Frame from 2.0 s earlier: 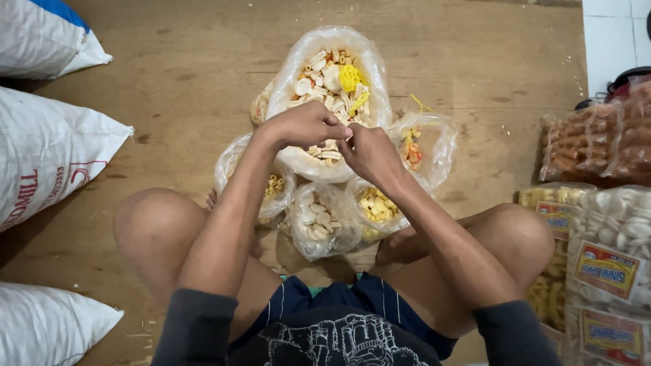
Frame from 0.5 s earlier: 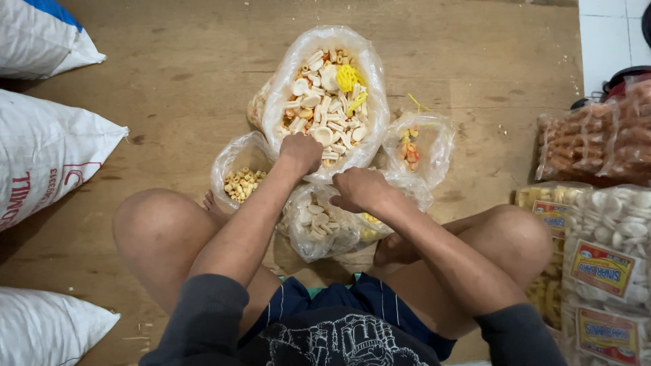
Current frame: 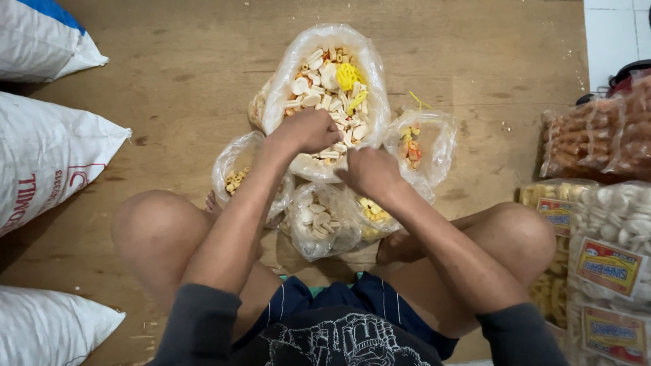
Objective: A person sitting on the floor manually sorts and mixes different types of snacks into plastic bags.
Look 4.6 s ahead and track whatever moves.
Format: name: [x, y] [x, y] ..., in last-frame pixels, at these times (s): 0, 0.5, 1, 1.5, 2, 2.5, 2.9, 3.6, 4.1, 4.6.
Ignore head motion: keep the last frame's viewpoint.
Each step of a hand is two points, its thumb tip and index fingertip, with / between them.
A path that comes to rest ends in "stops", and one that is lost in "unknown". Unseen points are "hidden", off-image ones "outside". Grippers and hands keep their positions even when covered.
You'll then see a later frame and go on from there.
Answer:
round white cracker: hidden hidden hidden hidden hidden [322, 136] [323, 136] [341, 139] [325, 188] hidden
left hand: [334, 142]/[330, 149] [320, 140]/[319, 146] [324, 165]/[329, 160] [331, 162]/[339, 157] [342, 142]/[353, 139] [322, 153]/[321, 156] [317, 164]/[325, 157] [332, 141]/[349, 144] [299, 138]/[316, 142] [307, 158]/[302, 148]
right hand: [340, 177]/[354, 168] [337, 194]/[350, 191] [348, 191]/[359, 179] [351, 186]/[363, 176] [338, 152]/[357, 150] [341, 197]/[353, 197] [336, 196]/[342, 189] [334, 166]/[354, 149] [325, 208]/[341, 193] [332, 214]/[329, 194]

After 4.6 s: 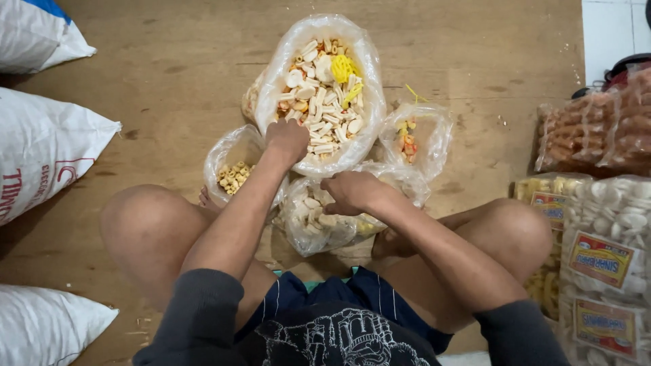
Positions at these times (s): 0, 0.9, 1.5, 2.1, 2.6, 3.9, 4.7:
left hand: [302, 151]/[298, 141] [313, 133]/[305, 130] [266, 173]/[262, 167] [296, 159]/[295, 158] [274, 157]/[272, 158] [283, 155]/[284, 150] [310, 207]/[313, 208]
right hand: [328, 208]/[325, 188] [331, 197]/[330, 180] [315, 157]/[311, 142] [334, 146]/[333, 142] [323, 154]/[330, 148] [341, 144]/[342, 134] [326, 208]/[334, 205]

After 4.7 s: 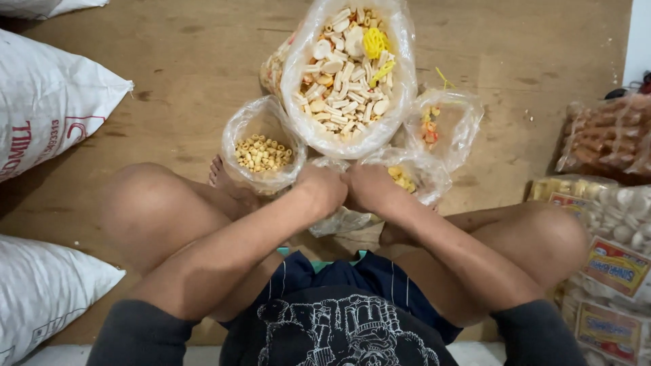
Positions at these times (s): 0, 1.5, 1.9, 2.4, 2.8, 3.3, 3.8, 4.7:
small plastic bag of white crackers: [338, 203] [326, 189] [330, 199] stops
left hand: [329, 191]/[331, 192] [321, 225]/[316, 226] [318, 160]/[313, 146] [310, 89]/[306, 74] [292, 101]/[293, 94] [292, 99]/[295, 94] [285, 101]/[288, 93] [300, 104]/[303, 93]
right hand: [344, 194]/[352, 192] [341, 201]/[339, 193] [385, 149]/[382, 130] [327, 89]/[322, 55] [318, 104]/[311, 79] [348, 121]/[343, 120] [312, 69]/[315, 63] [316, 78]/[324, 67]

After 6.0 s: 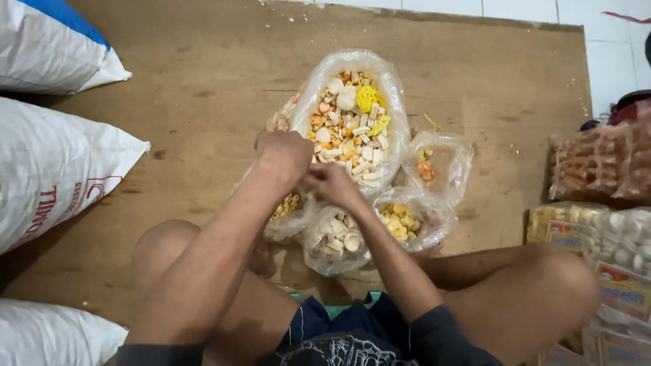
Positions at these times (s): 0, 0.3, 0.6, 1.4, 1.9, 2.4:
left hand: [298, 162]/[297, 162] [305, 156]/[309, 160] [312, 154]/[314, 156] [315, 149]/[314, 149] [317, 146]/[312, 149] [293, 159]/[294, 161]
right hand: [297, 190]/[296, 182] [362, 146]/[357, 143] [359, 143]/[359, 140] [338, 142]/[344, 135] [333, 130]/[328, 131] [327, 148]/[330, 151]

